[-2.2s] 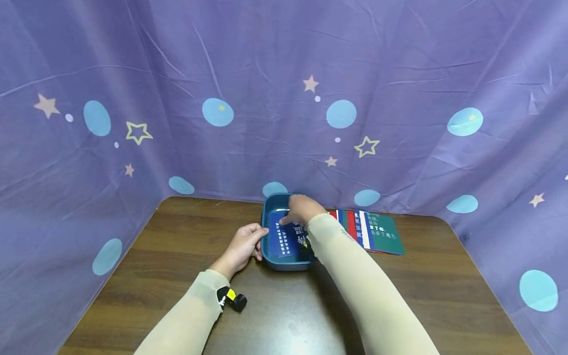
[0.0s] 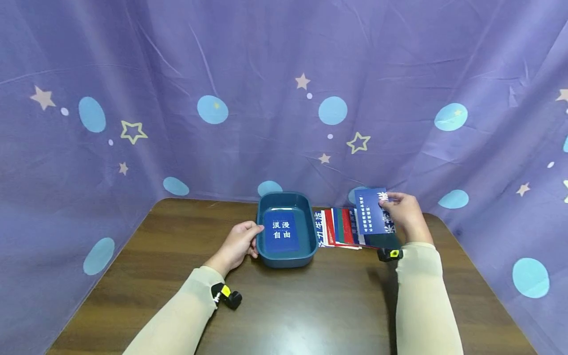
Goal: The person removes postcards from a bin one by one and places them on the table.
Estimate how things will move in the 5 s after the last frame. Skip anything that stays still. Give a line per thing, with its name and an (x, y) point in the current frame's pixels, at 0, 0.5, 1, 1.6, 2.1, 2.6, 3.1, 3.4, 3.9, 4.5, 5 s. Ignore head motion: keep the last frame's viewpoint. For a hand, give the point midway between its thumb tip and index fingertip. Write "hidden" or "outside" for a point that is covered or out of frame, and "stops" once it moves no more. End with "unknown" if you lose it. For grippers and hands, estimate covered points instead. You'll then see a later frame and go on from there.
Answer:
blue postcard with large white characters and two lines of small text: (375, 211) (389, 226) (388, 233) stops
blue postcard with four white characters 浪漫自由: (281, 231) (281, 231) (281, 231) (281, 231) (281, 231) (281, 231) (283, 232) (281, 232) (285, 221) (339, 201) (386, 215)
right hand: (376, 199) (390, 215) (388, 228) (379, 219) (316, 201) (272, 211) (270, 222) (273, 220) (285, 206) (343, 189) (389, 204)

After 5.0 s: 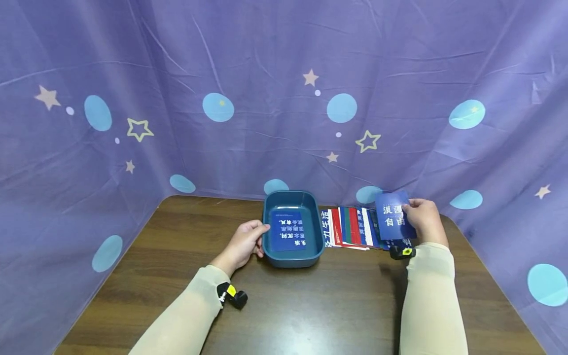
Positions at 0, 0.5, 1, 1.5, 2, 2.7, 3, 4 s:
blue postcard with four white characters 浪漫自由: (395, 216) (397, 230) (397, 234) stops
right hand: (398, 204) (403, 223) (404, 228) (362, 199) (305, 199) (278, 220) (277, 224) (279, 213)

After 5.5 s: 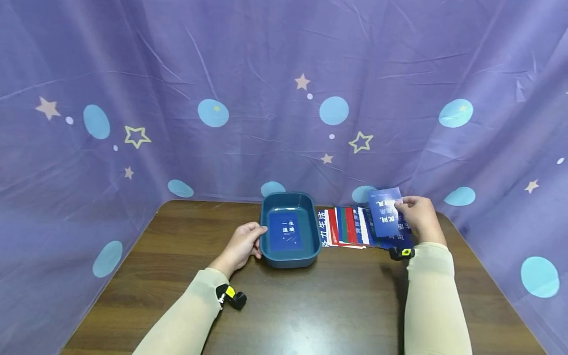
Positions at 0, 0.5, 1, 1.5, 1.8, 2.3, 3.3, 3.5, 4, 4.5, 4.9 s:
blue postcard with several rows of white characters: (388, 212) (395, 231) (390, 233) (376, 234) stops
blue postcard with small white characters and specks: (285, 231) (285, 231) (285, 231) (285, 231) (285, 231) (285, 231) (286, 234) (286, 233) (286, 231) (293, 222) (334, 210)
right hand: (391, 202) (402, 226) (395, 229) (374, 208) (337, 202) (277, 213) (273, 218) (274, 219) (278, 222) (289, 208) (332, 199)

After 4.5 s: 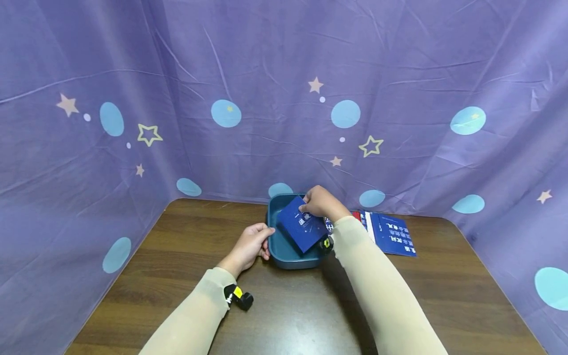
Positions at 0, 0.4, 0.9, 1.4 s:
blue postcard with small white characters and specks: (302, 224) (342, 213) (396, 223) (396, 234)
right hand: (298, 210) (341, 202) (397, 212) (405, 226)

